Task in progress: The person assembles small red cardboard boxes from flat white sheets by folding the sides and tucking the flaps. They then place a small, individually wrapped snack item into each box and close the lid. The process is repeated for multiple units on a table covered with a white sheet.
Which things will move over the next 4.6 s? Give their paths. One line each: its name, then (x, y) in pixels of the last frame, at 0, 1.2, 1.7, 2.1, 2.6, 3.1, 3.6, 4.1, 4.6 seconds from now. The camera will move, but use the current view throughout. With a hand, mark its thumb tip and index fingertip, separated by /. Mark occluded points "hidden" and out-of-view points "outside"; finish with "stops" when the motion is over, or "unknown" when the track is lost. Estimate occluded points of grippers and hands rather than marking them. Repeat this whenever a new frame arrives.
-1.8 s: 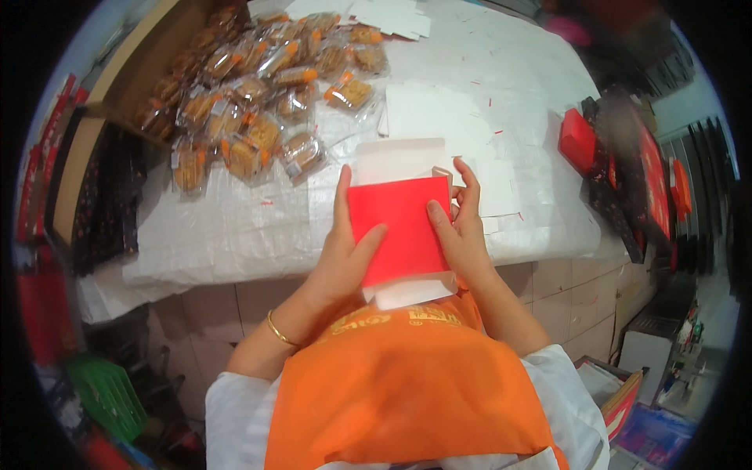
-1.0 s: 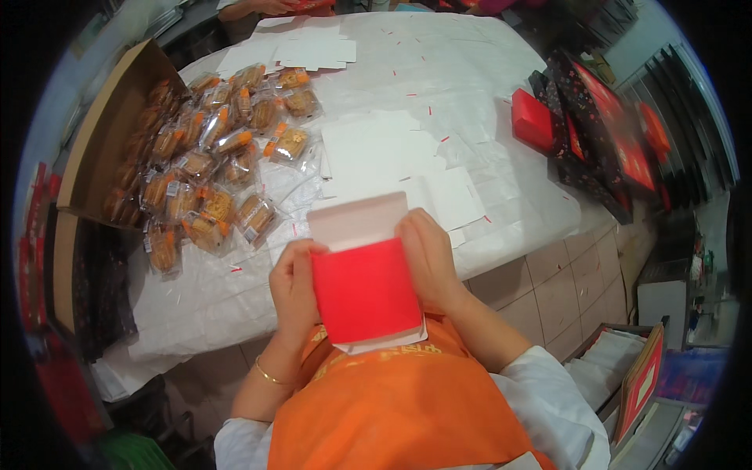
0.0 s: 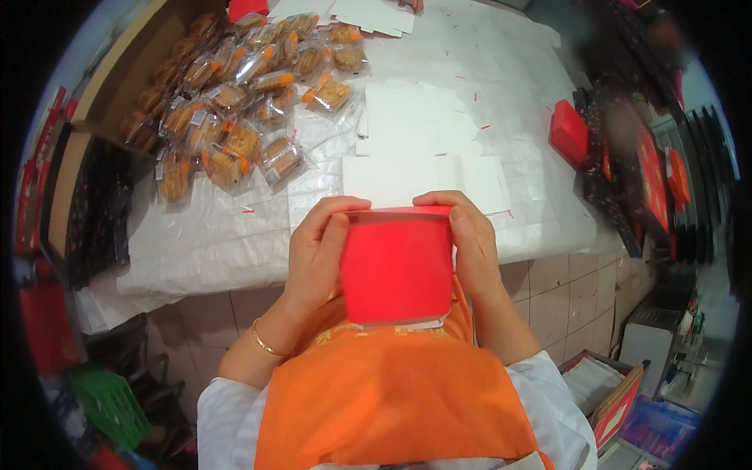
red cardboard box: (397, 266) (397, 279) (398, 286) (397, 281) (398, 284) (403, 285) (407, 283) (404, 285) (400, 283)
left hand: (342, 212)/(362, 208) (349, 231)/(371, 226) (354, 234)/(378, 232) (352, 236)/(372, 228) (359, 240)/(376, 230) (368, 244)/(382, 232) (382, 254)/(386, 218) (374, 249)/(385, 236) (364, 246)/(376, 234)
right hand: (453, 207)/(422, 209) (451, 236)/(427, 224) (454, 245)/(424, 235) (453, 230)/(418, 230) (451, 247)/(426, 231) (454, 251)/(427, 237) (456, 259)/(428, 239) (445, 255)/(416, 238) (443, 240)/(413, 234)

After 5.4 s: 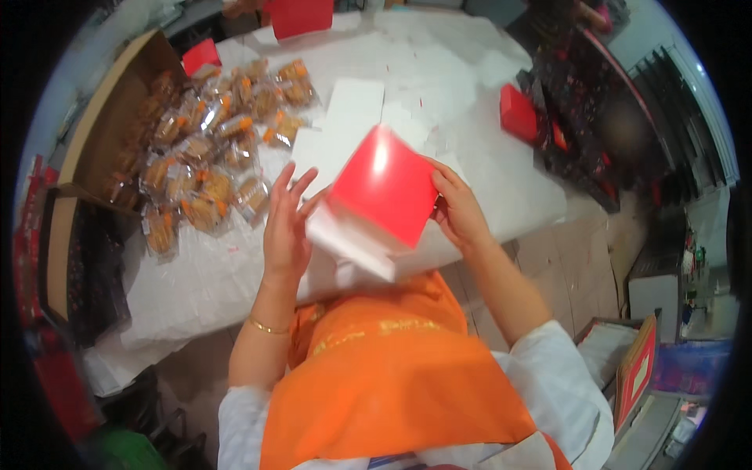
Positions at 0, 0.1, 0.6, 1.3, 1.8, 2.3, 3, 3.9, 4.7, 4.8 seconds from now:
red cardboard box: (381, 194) (378, 152) (332, 243) (347, 295) (321, 284) (281, 298) (309, 296) (327, 283) (329, 293) (330, 294)
wrapped mooncake snack: (251, 196) (251, 196) (251, 196) (251, 196) (251, 196) (261, 205) (273, 256) hidden hidden hidden
left hand: (296, 192)/(294, 167) (326, 218)/(304, 184) (319, 259)/(279, 221) (329, 295)/(316, 288) (301, 276)/(301, 280) (257, 303)/(260, 305) (301, 285)/(279, 276) (287, 271)/(295, 264) (287, 268)/(296, 258) (289, 268)/(300, 259)
right hand: (432, 175)/(418, 161) (422, 170)/(418, 152) (384, 216)/(380, 179) (410, 254)/(408, 257) (368, 211)/(364, 220) (274, 210)/(257, 188) (305, 258)/(273, 229) (365, 219)/(349, 218) (365, 246)/(348, 239) (368, 248)/(349, 241)

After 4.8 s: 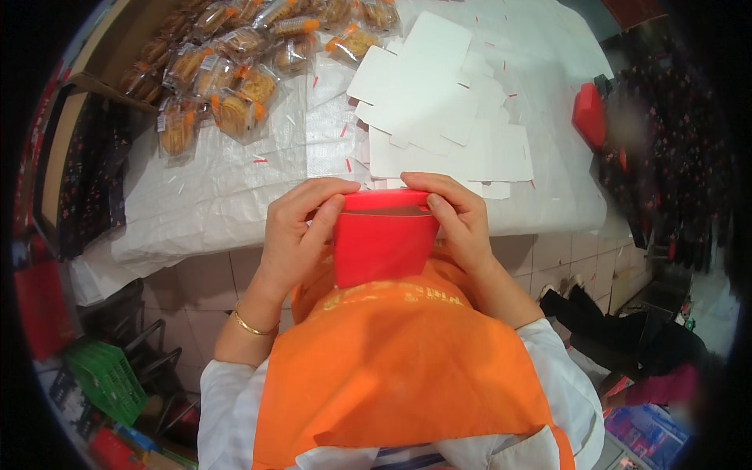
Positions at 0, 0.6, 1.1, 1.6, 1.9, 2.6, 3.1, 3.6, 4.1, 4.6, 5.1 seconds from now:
red cardboard box: (384, 241) (390, 234) (386, 232) (401, 211) (411, 221) (529, 83) (538, 66) stops
stack of flat white-and-red box blanks: (411, 85) (411, 85) (411, 85) (411, 85) (411, 85) (411, 85) (411, 92) (406, 141) (430, 134) (417, 135) (373, 113)
single flat white-and-red box blank: hidden hidden hidden hidden hidden (420, 86) (411, 90) (435, 105) (528, 64) (517, 75) (495, 88)
left hand: (336, 196)/(350, 189) (356, 212)/(372, 199) (361, 214)/(363, 192) (373, 188)/(364, 161) (381, 182)/(379, 168) (347, 109)/(331, 93) (356, 93)/(350, 95) (355, 130)/(350, 127) (367, 158)/(360, 150) (356, 148)/(351, 145) (308, 152)/(302, 134)
right hand: (430, 197)/(410, 183) (437, 218)/(415, 203) (428, 221)/(412, 202) (430, 183)/(428, 164) (437, 185)/(433, 170) (549, 88)/(545, 87) (459, 133)/(462, 97) (468, 165)/(457, 144) (558, 126)/(561, 107) (554, 143)/(552, 116) (539, 158)/(533, 130)

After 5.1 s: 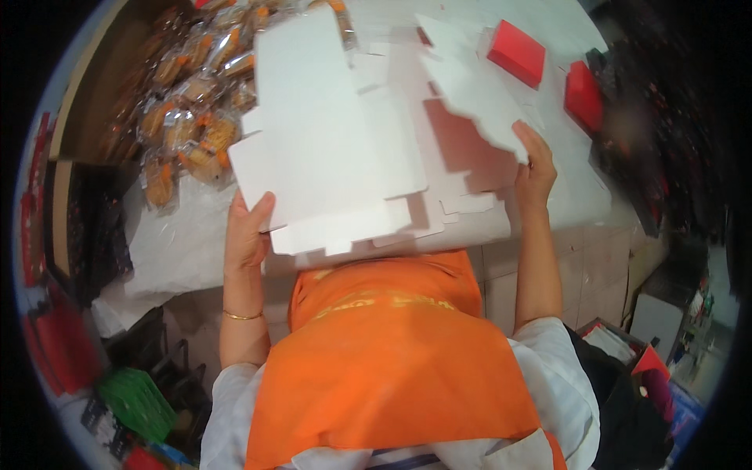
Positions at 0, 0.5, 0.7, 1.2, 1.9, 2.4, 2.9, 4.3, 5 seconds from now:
stack of flat white-and-red box blanks: (325, 147) (396, 148) (398, 155) (397, 149) (393, 149) (403, 137) (394, 148) (390, 163) (396, 189)
left hand: (273, 193)/(270, 171) (348, 177)/(347, 158) (353, 179)/(351, 165) (343, 171)/(337, 170) (344, 180)/(333, 176) (376, 204)/(368, 184) (383, 215)/(376, 205) (356, 189)/(366, 177) (351, 188)/(351, 181)
right hand: (526, 158)/(515, 129) (447, 225)/(440, 215) (449, 233)/(446, 228) (454, 231)/(456, 215) (408, 224)/(404, 204) (410, 196)/(419, 191) (445, 204)/(436, 186) (473, 202)/(452, 173) (453, 194)/(438, 178)

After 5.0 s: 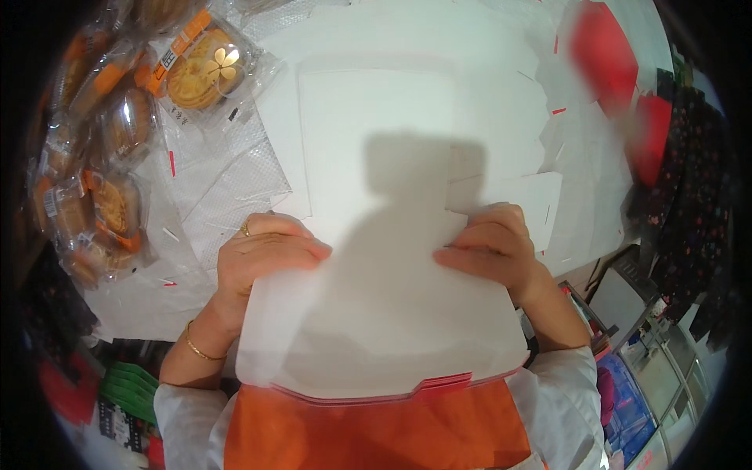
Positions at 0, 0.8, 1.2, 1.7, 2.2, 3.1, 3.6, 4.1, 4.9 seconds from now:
stack of flat white-and-red box blanks: (382, 264) (377, 164) (373, 137) (313, 227) (268, 215) (394, 215) (394, 200) (393, 182) (377, 242)
left hand: (315, 280)/(314, 267) (311, 212)/(279, 176) (306, 193)/(288, 163) (229, 299)/(221, 219) (239, 288)/(199, 256) (275, 226)/(263, 198) (354, 271)/(364, 264) (361, 245)/(338, 225) (301, 278)/(319, 271)
right hand: (459, 265)/(444, 251) (442, 221)/(453, 186) (443, 194)/(453, 168) (351, 300)/(341, 284) (314, 305)/(274, 289) (449, 266)/(430, 261) (442, 256)/(426, 246) (428, 236)/(433, 197) (446, 280)/(428, 272)

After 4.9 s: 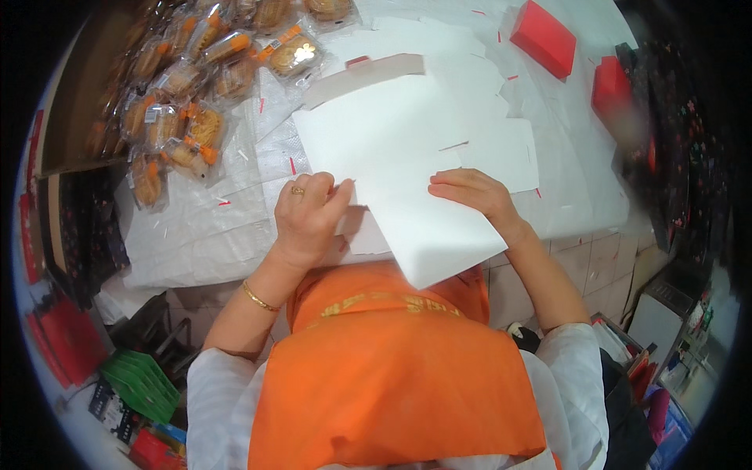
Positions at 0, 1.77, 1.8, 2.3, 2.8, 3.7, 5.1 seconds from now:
stack of flat white-and-red box blanks: (394, 164) (374, 152) (371, 150) (364, 155) (377, 131) (388, 128) (417, 130)
left hand: (336, 199)/(350, 184) (419, 207)/(415, 200) (418, 209)/(413, 197) (306, 174)/(306, 161) (320, 179)/(316, 171) (322, 176)/(324, 173) (346, 79)/(327, 63)
right hand: (453, 209)/(435, 193) (423, 139)/(418, 134) (424, 136)/(419, 132) (398, 83)/(386, 80) (384, 210)/(378, 180) (382, 202)/(375, 181) (442, 210)/(425, 184)

